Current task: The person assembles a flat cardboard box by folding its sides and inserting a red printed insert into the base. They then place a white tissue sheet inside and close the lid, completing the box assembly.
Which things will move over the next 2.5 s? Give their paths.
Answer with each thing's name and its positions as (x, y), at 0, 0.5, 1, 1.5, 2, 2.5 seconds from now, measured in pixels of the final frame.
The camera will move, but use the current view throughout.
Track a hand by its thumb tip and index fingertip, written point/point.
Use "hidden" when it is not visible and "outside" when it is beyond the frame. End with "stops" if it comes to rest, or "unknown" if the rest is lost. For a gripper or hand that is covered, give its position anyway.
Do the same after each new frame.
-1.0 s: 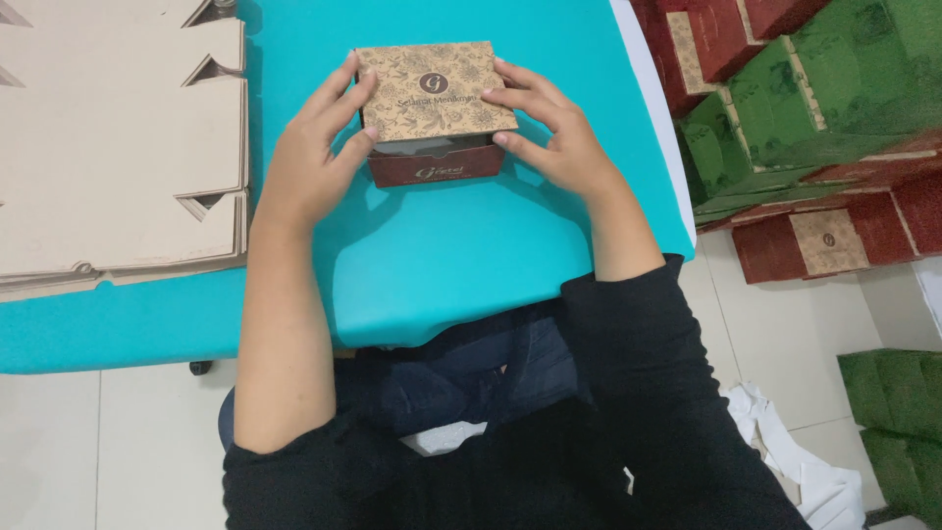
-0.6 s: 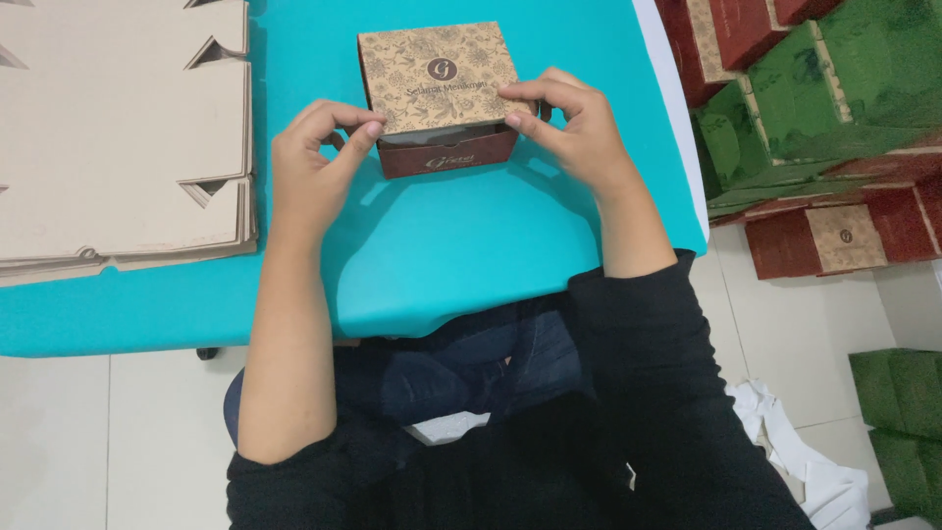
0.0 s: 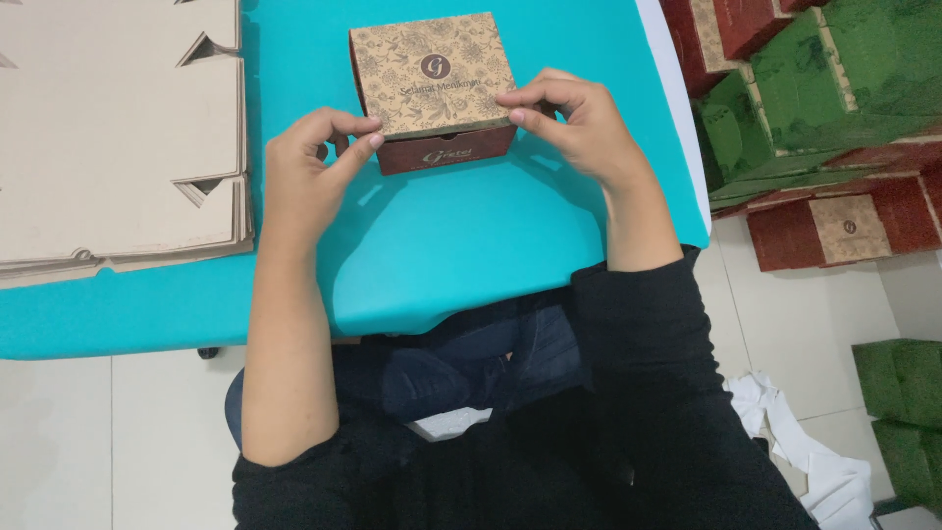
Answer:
red cardboard box with tan floral lid: (434, 91) (433, 92) (433, 89) (437, 87) (413, 52) (542, 119)
left hand: (379, 137)/(376, 131) (378, 135)/(375, 133) (377, 141)/(377, 140) (409, 145)/(383, 96) (356, 112)/(316, 66) (398, 145)/(374, 93)
right hand: (512, 114)/(501, 98) (511, 114)/(499, 100) (509, 119)/(501, 115) (494, 132)/(495, 74) (507, 99)/(529, 46) (580, 204)/(602, 142)

